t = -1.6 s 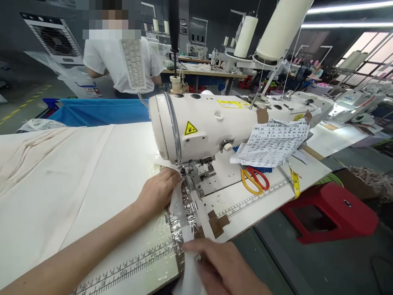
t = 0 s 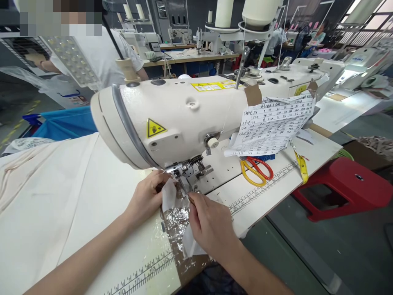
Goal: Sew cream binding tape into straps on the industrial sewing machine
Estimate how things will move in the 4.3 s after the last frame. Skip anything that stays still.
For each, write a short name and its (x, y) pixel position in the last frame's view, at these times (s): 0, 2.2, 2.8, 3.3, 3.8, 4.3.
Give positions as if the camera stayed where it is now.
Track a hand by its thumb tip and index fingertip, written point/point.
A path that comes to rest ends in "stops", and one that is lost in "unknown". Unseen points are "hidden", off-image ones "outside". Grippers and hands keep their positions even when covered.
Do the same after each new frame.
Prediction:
wooden-handled awl: (189, 197) (227, 250) (211, 233) (200, 218) (195, 212) (161, 258)
sheer white fabric piece: (178, 210) (201, 261) (193, 248) (185, 238) (181, 232) (170, 241)
left hand: (173, 182)/(170, 186) (170, 194)/(182, 184) (167, 193)/(180, 182) (168, 192)/(177, 183) (172, 195)/(179, 186) (173, 190)/(178, 186)
right hand: (194, 204)/(188, 196) (217, 254)/(211, 247) (207, 238)/(197, 230) (197, 223)/(189, 220) (192, 217)/(185, 216) (168, 265)/(147, 252)

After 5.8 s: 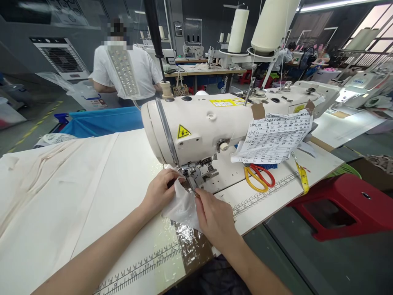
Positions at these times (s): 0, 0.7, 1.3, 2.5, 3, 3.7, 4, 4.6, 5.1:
wooden-handled awl: (195, 193) (195, 194) (194, 196) (210, 233) (205, 222) (198, 215) (195, 209) (201, 220) (224, 216)
sheer white fabric piece: (183, 206) (182, 205) (182, 210) (196, 227) (197, 228) (192, 214) (189, 213) (189, 208) (184, 192)
left hand: (182, 178)/(182, 182) (181, 177)/(181, 181) (178, 183)/(186, 184) (185, 201)/(189, 184) (188, 207)/(192, 188) (186, 202)/(190, 186) (183, 196)/(187, 182) (188, 205)/(192, 190) (190, 207)/(193, 191)
right hand: (199, 199)/(194, 191) (198, 200)/(195, 191) (199, 200)/(196, 190) (223, 240)/(207, 228) (216, 228)/(203, 222) (207, 220)/(196, 215) (204, 215)/(194, 211) (209, 229)/(198, 227) (220, 217)/(212, 219)

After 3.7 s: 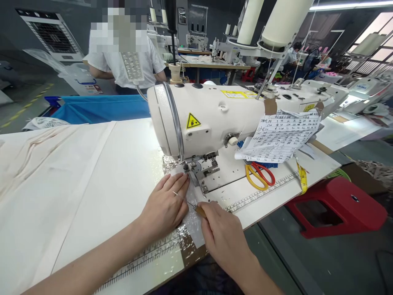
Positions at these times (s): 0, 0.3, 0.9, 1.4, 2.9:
wooden-handled awl: (198, 210) (195, 204) (202, 215) (225, 212) (209, 219)
sheer white fabric piece: (192, 209) (189, 207) (190, 202) (184, 186) (170, 164)
right hand: (207, 216)/(197, 210) (204, 210)/(195, 206) (210, 224)/(198, 222) (221, 213)/(213, 215) (202, 215)/(194, 208)

